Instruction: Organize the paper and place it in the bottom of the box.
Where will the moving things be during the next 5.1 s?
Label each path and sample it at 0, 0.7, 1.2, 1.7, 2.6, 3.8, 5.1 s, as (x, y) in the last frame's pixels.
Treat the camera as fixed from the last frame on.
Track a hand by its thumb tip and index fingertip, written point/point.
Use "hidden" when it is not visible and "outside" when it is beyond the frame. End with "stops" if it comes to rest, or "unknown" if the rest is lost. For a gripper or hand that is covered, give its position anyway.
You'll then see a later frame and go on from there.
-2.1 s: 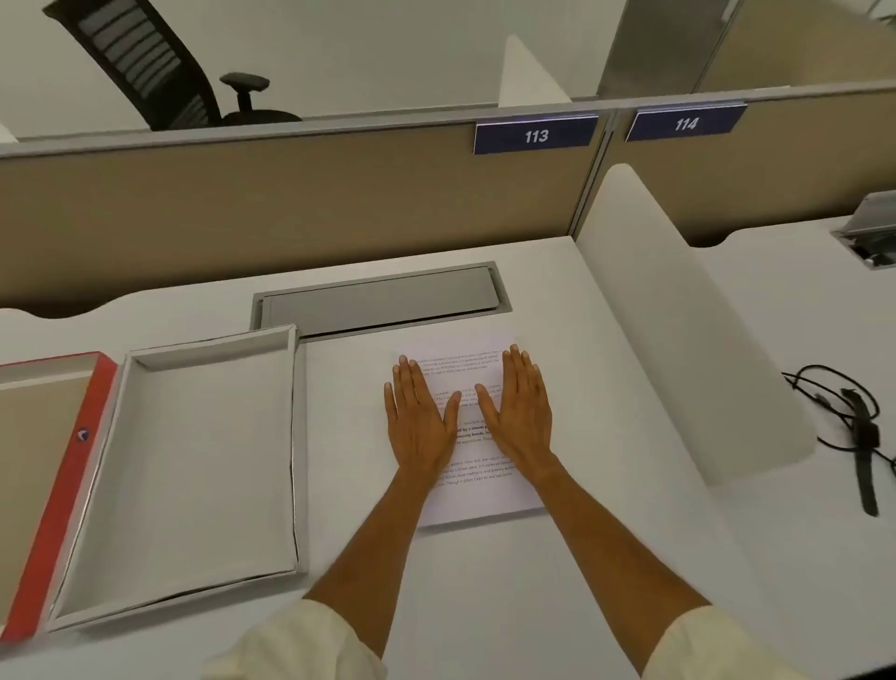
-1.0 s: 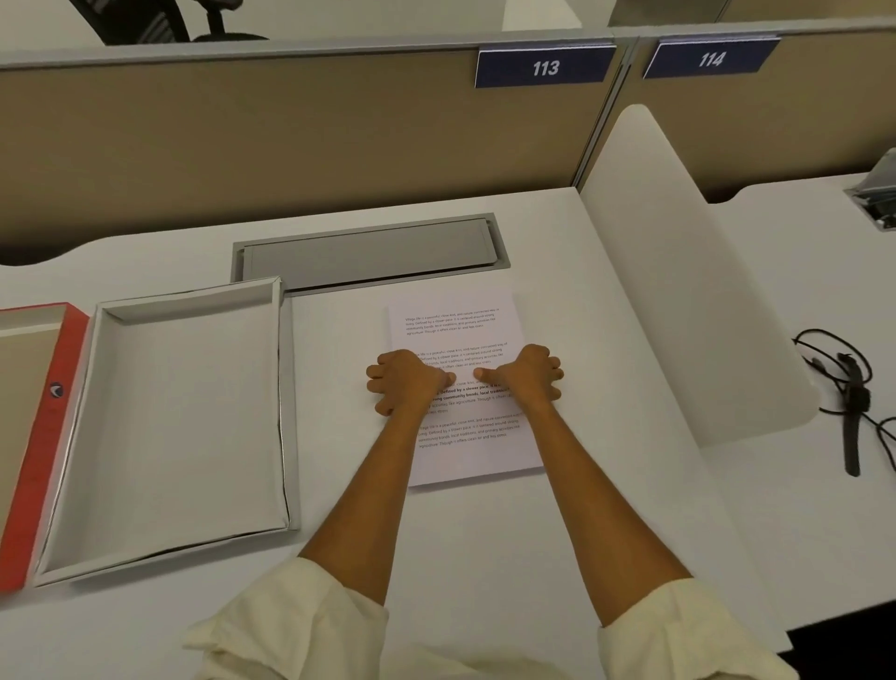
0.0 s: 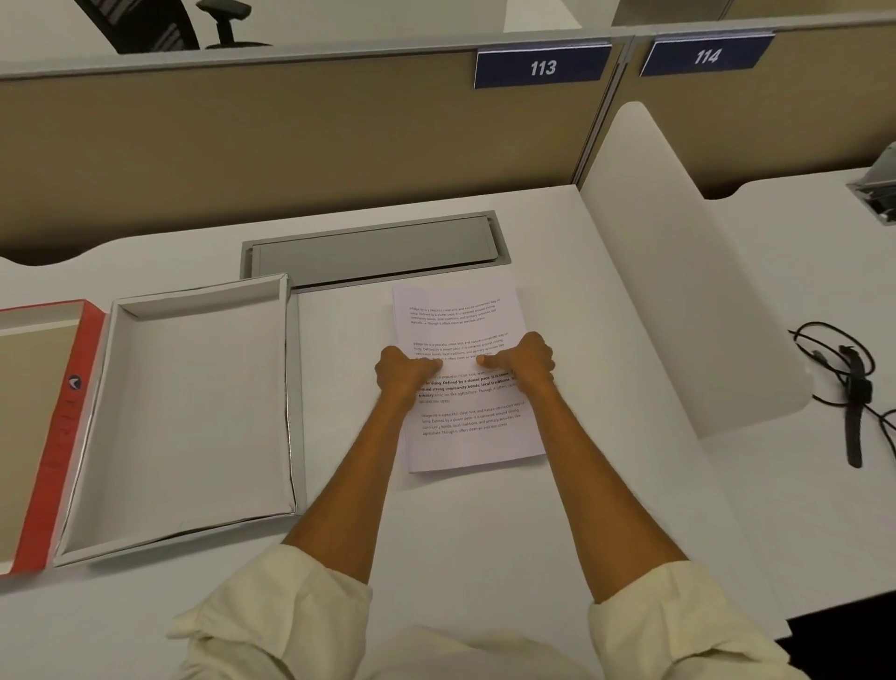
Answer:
stack of printed white paper: (466, 367) (478, 314) (490, 335) (488, 349) (462, 308) (215, 383) (176, 397)
left hand: (442, 365)/(415, 359) (432, 317)/(404, 302) (443, 343)/(415, 325) (444, 351)/(411, 328) (422, 308)/(393, 294) (168, 373)/(172, 360) (142, 389)/(146, 379)
right hand: (479, 359)/(513, 352) (521, 302)/(545, 283) (526, 328)/(557, 302) (513, 349)/(552, 320) (489, 309)/(528, 287) (258, 367)/(287, 351) (231, 379)/(239, 381)

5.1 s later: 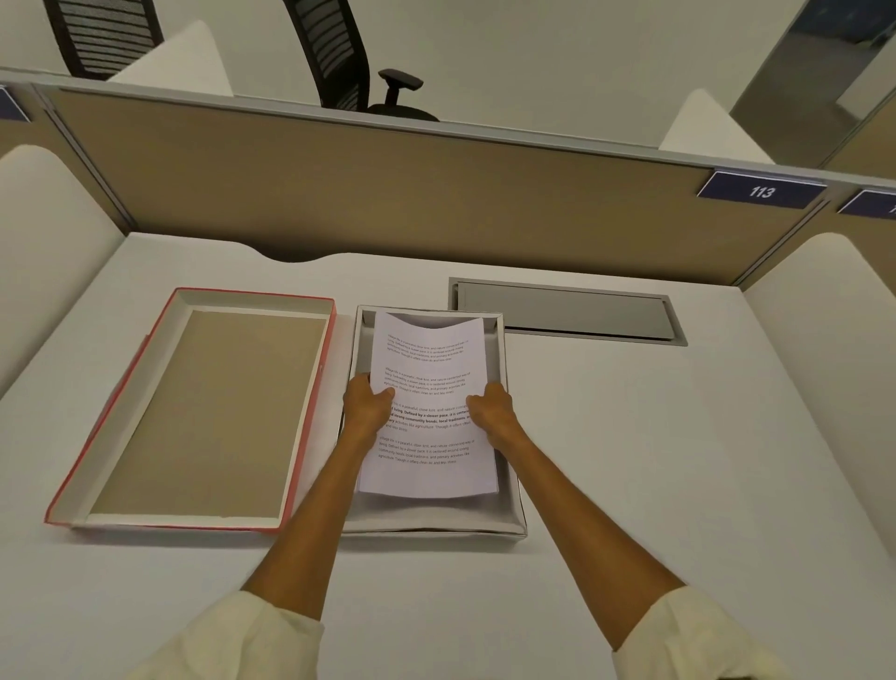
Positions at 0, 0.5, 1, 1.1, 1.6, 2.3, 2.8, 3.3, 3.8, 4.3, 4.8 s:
left hand: (391, 389)/(389, 381) (389, 395)/(382, 383) (393, 402)/(373, 387) (395, 404)/(368, 390) (401, 409)/(376, 395) (438, 460)/(434, 465) (439, 473)/(428, 465) (439, 477)/(430, 472) (438, 486)/(430, 473) (413, 501)/(419, 488) (266, 400)/(252, 365)
right hand: (468, 398)/(468, 401) (477, 404)/(477, 406) (472, 417)/(486, 396) (470, 420)/(487, 397) (469, 419)/(484, 402) (468, 355)/(476, 332) (435, 331)/(430, 331) (438, 325)/(426, 330) (439, 328)/(425, 328) (436, 318)/(420, 311) (353, 365)/(354, 336)

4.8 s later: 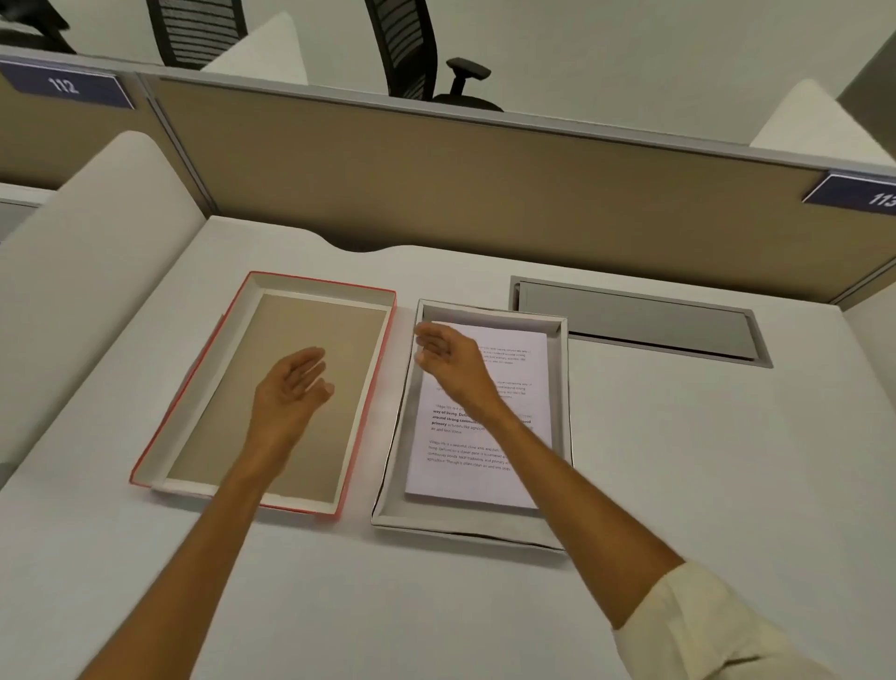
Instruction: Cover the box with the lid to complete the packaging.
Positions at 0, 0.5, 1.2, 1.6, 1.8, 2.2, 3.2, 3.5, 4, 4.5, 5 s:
red cardboard box lid: (283, 390) (283, 390) (285, 393) (286, 392) (281, 389) (273, 381) (302, 388) (310, 391) (335, 384) (385, 385) (454, 410)
left hand: (332, 389)/(320, 353) (235, 386)/(215, 352) (203, 398)/(189, 382) (189, 390)/(180, 383) (173, 379)/(169, 371) (159, 348)/(166, 329) (264, 325)/(242, 307) (313, 345)/(270, 306) (286, 319)/(271, 307) (351, 363)/(375, 393) (380, 373)/(390, 371)
right hand: (416, 361)/(418, 332) (351, 410)/(385, 377) (345, 426)/(355, 401) (353, 427)/(355, 404) (359, 430)/(358, 405) (362, 437)/(356, 413) (263, 275)/(272, 291) (289, 294)/(303, 290) (343, 293)/(355, 289) (455, 293)/(447, 285) (578, 352)/(573, 340)

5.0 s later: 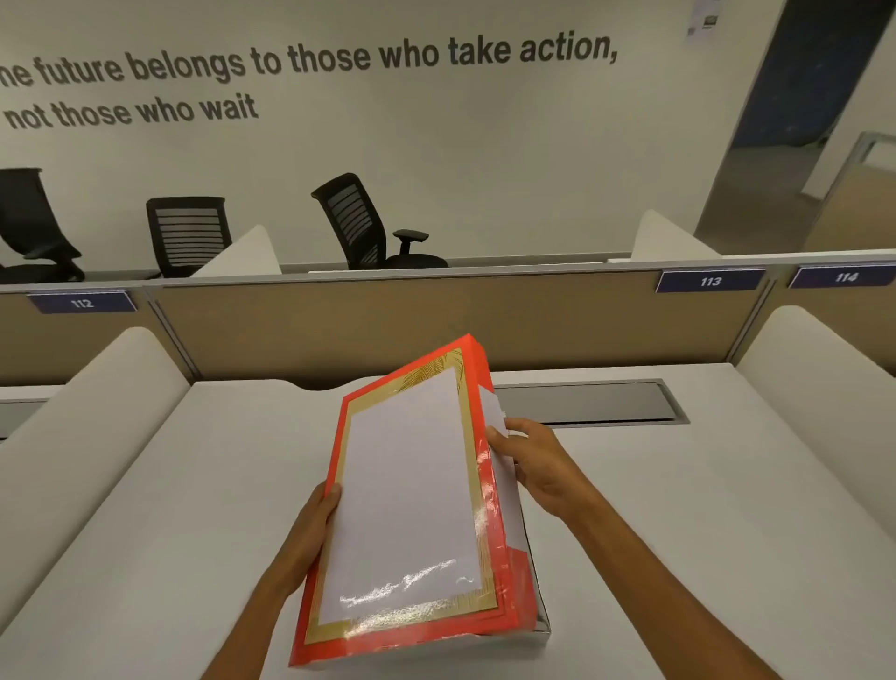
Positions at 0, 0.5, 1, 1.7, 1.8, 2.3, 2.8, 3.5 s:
red cardboard box lid: (406, 505) (435, 503) (445, 512) (444, 509) (443, 509) (444, 511) stops
left hand: (338, 483)/(350, 483) (370, 480)/(361, 473) (382, 482)/(369, 474) (381, 486)/(368, 476) (381, 486)/(369, 475) (386, 488)/(364, 474) (421, 499)/(400, 465) (423, 500)/(402, 469)
right hand: (483, 429)/(486, 423) (511, 458)/(512, 464) (521, 473)/(516, 493) (520, 479)/(516, 498) (519, 479)/(516, 500) (514, 481)/(523, 480) (471, 507)/(492, 467) (471, 512)/(492, 471)

